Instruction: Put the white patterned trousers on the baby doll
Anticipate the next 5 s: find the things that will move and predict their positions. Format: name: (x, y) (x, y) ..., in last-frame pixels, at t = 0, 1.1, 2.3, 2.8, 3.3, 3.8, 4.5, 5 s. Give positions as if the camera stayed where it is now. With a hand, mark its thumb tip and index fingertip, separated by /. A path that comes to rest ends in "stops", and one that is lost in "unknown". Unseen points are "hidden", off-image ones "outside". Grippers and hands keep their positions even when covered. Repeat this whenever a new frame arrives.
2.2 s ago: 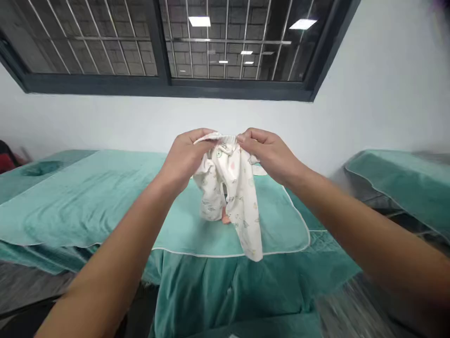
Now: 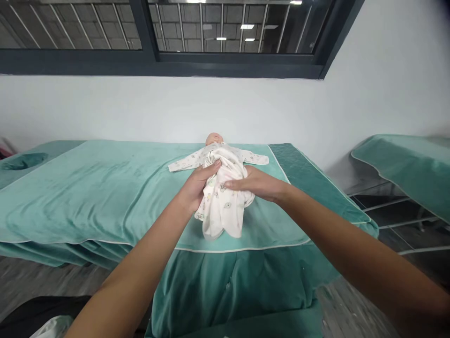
white patterned baby trousers: (224, 195) (229, 204) (230, 206) (237, 193) (231, 183) (223, 188) (226, 190) (220, 189)
baby doll: (217, 152) (217, 152) (217, 152) (227, 159) (219, 162) stops
left hand: (225, 163)/(235, 163) (237, 190)/(238, 187) (237, 196)/(238, 194) (243, 176)/(243, 171) (232, 167)/(230, 165) (223, 174)/(220, 173) (231, 183)/(230, 179) (219, 172)/(220, 171)
right hand: (228, 179)/(220, 177) (243, 179)/(237, 178) (248, 188)/(244, 188) (254, 175)/(245, 176) (245, 169)/(242, 172) (225, 179)/(225, 175) (225, 168)/(226, 168) (221, 180)/(219, 179)

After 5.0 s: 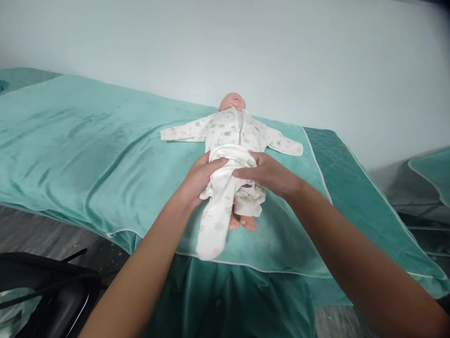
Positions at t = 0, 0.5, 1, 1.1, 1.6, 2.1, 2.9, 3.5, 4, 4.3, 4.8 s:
white patterned baby trousers: (228, 188) (229, 189) (241, 194) (243, 203) (244, 226) (233, 227) (222, 191) (223, 194) (217, 192) (220, 187) (220, 187)
left hand: (231, 161)/(232, 157) (231, 159)/(235, 159) (238, 169)/(238, 164) (237, 175)/(236, 168) (246, 232)/(231, 208) (214, 223)/(212, 211) (203, 166)/(206, 162) (209, 186)/(203, 199) (198, 166)/(197, 174) (195, 162)/(195, 171) (199, 181)/(199, 189)
right hand: (233, 175)/(229, 170) (230, 180)/(225, 176) (235, 173)/(227, 164) (232, 178)/(224, 171) (231, 199)/(232, 198) (226, 209)/(233, 203) (228, 185)/(223, 181) (227, 169)/(224, 171) (221, 199)/(225, 192) (224, 181)/(226, 183) (229, 181)/(230, 182)

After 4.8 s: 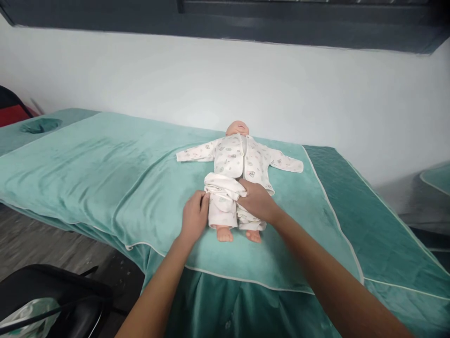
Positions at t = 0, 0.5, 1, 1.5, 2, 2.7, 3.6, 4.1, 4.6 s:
white patterned baby trousers: (229, 201) (237, 208) (237, 208) (237, 208) (237, 208) (236, 211) (240, 196) (236, 185) (235, 190)
left hand: (210, 196)/(210, 203) (229, 172)/(227, 169) (227, 170)/(232, 164) (192, 157)/(193, 162) (191, 173)/(190, 166) (220, 198)/(218, 196) (214, 173)/(209, 174) (215, 151)/(210, 153) (219, 156)/(217, 161)
right hand: (237, 196)/(237, 197) (255, 176)/(260, 173) (249, 177)/(249, 176) (278, 167)/(279, 167) (282, 180)/(282, 181) (247, 206)/(253, 201) (264, 166)/(264, 170) (265, 166)/(264, 162) (261, 166)/(262, 163)

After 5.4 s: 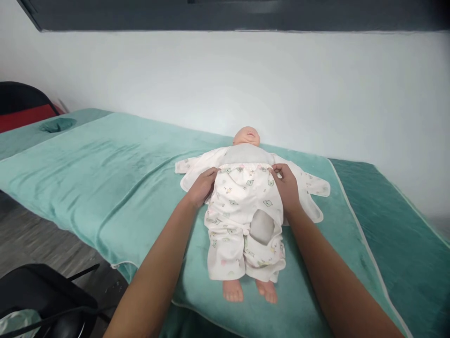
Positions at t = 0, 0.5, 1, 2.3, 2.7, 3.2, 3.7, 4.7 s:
left hand: (224, 174)/(223, 177) (226, 176)/(229, 177) (225, 181)/(230, 180) (227, 183)/(228, 176) (222, 180)/(224, 172) (216, 178)/(216, 174) (223, 169)/(223, 167) (228, 150)/(222, 153)
right hand: (270, 169)/(270, 172) (272, 190)/(273, 186) (267, 184)/(271, 187) (267, 175)/(260, 174) (265, 183)/(264, 177) (271, 176)/(270, 174) (268, 176)/(265, 170) (252, 158)/(263, 160)

